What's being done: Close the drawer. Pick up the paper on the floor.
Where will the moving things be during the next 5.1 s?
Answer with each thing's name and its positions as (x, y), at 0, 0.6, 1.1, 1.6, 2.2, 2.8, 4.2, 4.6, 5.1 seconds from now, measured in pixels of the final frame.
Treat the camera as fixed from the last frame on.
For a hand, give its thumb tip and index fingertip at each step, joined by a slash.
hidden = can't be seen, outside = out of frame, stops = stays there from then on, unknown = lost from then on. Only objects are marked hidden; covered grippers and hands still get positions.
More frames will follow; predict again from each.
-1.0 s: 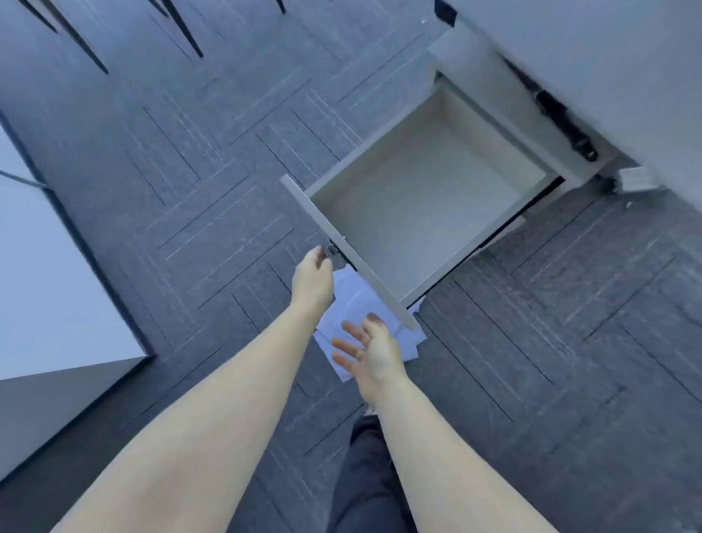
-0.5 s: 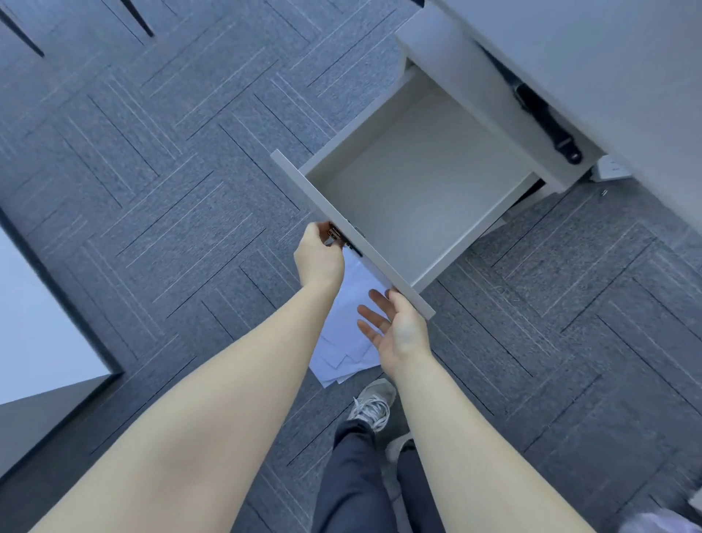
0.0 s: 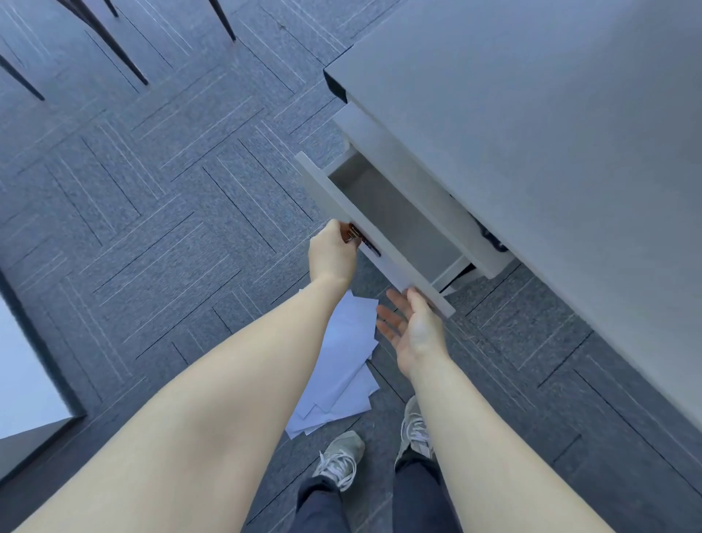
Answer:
grey drawer with black lock: (382, 229) (409, 215) (405, 221) stops
stack of white paper sheets: (335, 363) (335, 363) (335, 363) (335, 363) (327, 360) (332, 353) (321, 365) (326, 338) (290, 190)
left hand: (355, 237)/(350, 234) (391, 204)/(380, 203) (391, 215)/(380, 216) (262, 332)/(265, 331) (296, 353)/(280, 344) (325, 308)/(317, 289) (309, 353)/(304, 345) (297, 345)/(299, 336) (202, 271)/(243, 248)
right hand: (409, 290)/(400, 289) (449, 255)/(439, 253) (438, 255)/(432, 254) (336, 337)/(334, 336) (342, 376)/(347, 381) (340, 368)/(339, 370) (332, 374)/(338, 374) (330, 363)/(333, 354) (281, 318)/(283, 299)

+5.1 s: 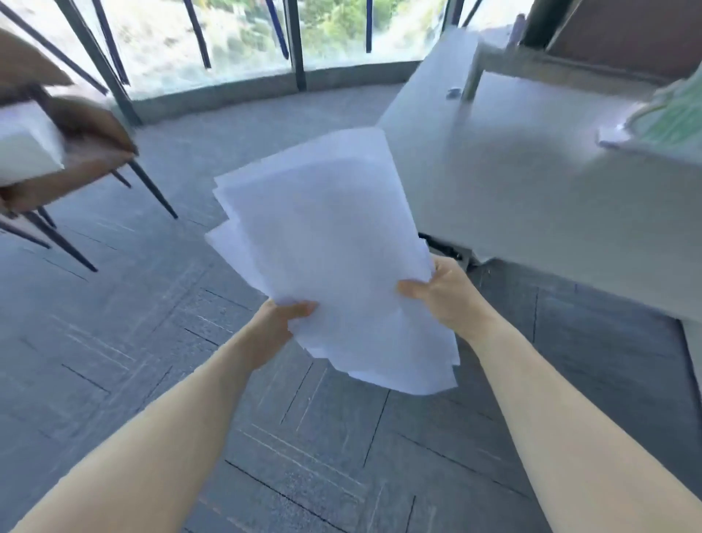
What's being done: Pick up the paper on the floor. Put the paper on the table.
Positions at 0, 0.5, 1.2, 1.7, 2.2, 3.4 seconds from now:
stack of white paper sheets: (335, 258) (550, 8) (550, 150) (589, 109) (586, 125) (521, 139)
left hand: (315, 311)/(323, 299) (521, 43)/(520, 26) (549, 125)/(538, 123) (573, 57)/(558, 44) (555, 75)/(553, 66) (489, 123)/(488, 125)
right hand: (399, 289)/(393, 282) (671, 6)/outside (650, 94)/(658, 86) (686, 35)/(674, 28) outside (604, 139)/(596, 134)

